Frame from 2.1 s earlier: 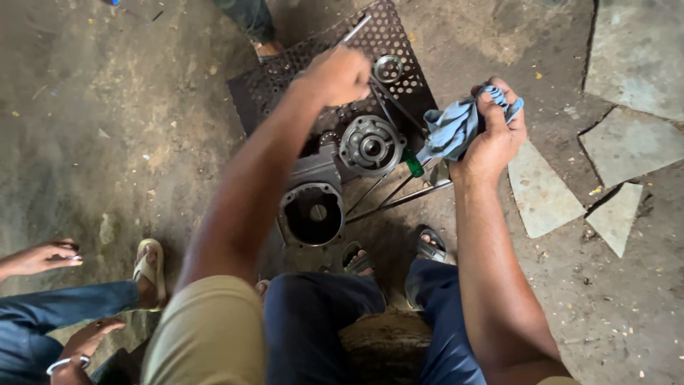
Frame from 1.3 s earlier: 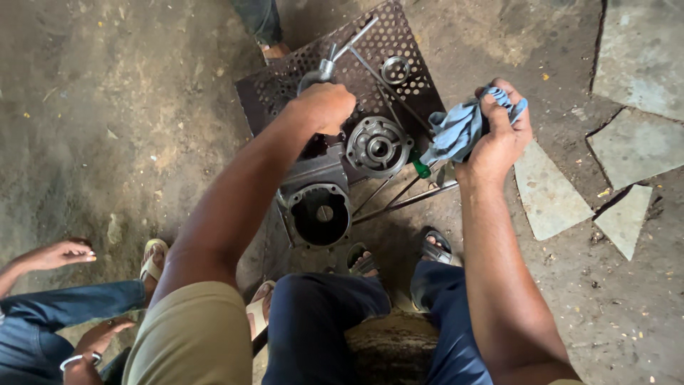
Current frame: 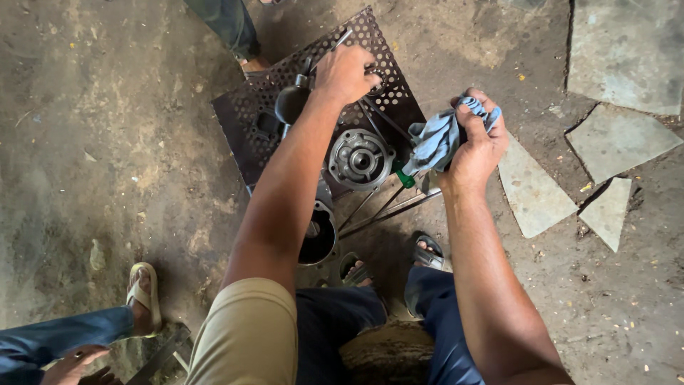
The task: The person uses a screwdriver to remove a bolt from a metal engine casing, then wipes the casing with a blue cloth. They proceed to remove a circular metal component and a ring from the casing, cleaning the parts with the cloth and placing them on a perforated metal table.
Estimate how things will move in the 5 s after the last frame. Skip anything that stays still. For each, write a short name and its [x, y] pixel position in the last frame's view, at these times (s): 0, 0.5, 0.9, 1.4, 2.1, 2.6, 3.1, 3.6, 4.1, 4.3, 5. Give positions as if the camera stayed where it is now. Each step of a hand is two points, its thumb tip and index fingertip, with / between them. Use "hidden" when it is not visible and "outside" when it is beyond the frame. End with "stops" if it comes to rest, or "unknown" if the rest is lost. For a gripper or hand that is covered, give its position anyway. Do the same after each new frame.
blue cloth: [440, 137] [441, 137] [441, 138] [436, 138] [294, 205] hidden hidden hidden hidden hidden hidden
grey metal engine casing: [318, 227] [318, 227] [318, 227] [318, 227] [318, 227] [319, 191] [319, 194] stops
left hand: [375, 83]/[373, 62] [380, 95]/[374, 68] [378, 97]/[368, 76] [373, 96]/[369, 61] [293, 204]/[277, 166] [304, 212]/[255, 190] [306, 213]/[263, 190] [304, 215]/[270, 190] [303, 213]/[275, 186] stops
right hand: [465, 113]/[472, 95] [463, 112]/[470, 94] [461, 113]/[468, 96] [460, 111]/[466, 93] [351, 182]/[313, 169] [342, 167]/[349, 159] [350, 166]/[345, 158] [342, 168]/[337, 161] stops

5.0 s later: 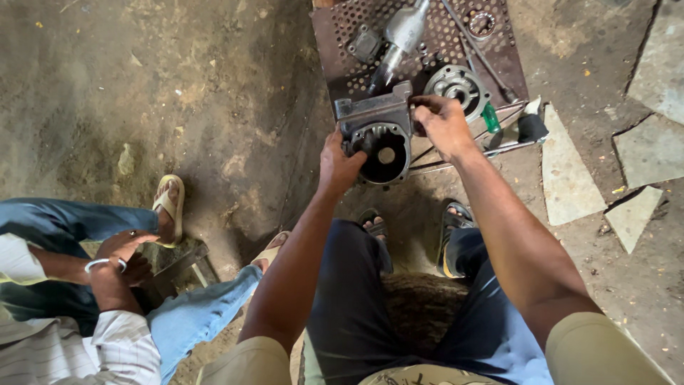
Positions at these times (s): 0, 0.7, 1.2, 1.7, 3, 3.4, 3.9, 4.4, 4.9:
grey metal engine casing: [377, 136] [378, 134] [377, 134] [374, 136] [372, 138] [372, 139] [373, 137] [375, 133] [377, 120]
steel worm gear shaft: hidden [421, 117] [425, 116] [429, 120] [508, 66] [493, 68] [476, 61] [479, 53] [483, 65]
left hand: [361, 153]/[344, 121] [362, 151]/[347, 132] [363, 151]/[346, 133] [362, 152]/[347, 136] [359, 155]/[345, 140] [359, 155]/[346, 138] [359, 154]/[346, 137] [361, 148]/[346, 137] [365, 149]/[345, 128]
right hand: [416, 110]/[410, 102] [427, 104]/[416, 98] [420, 121]/[417, 104] [439, 107]/[436, 101] [536, 74]/[546, 70] [518, 74]/[529, 69] [496, 70]/[511, 60] [495, 69]/[518, 49] [382, 156]/[374, 136]

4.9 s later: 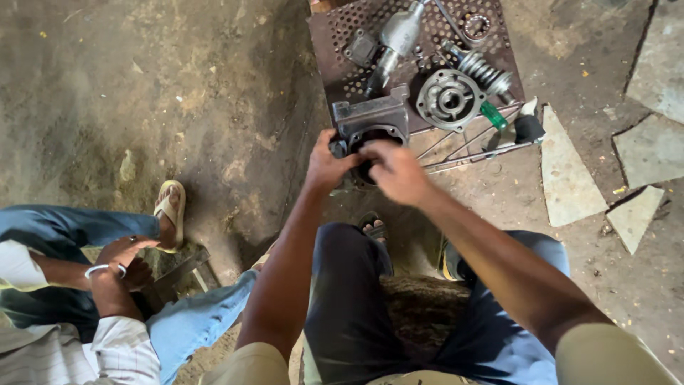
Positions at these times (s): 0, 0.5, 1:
right hand: [379, 164]/[370, 144] [361, 157]/[362, 149] [360, 154]/[360, 148]

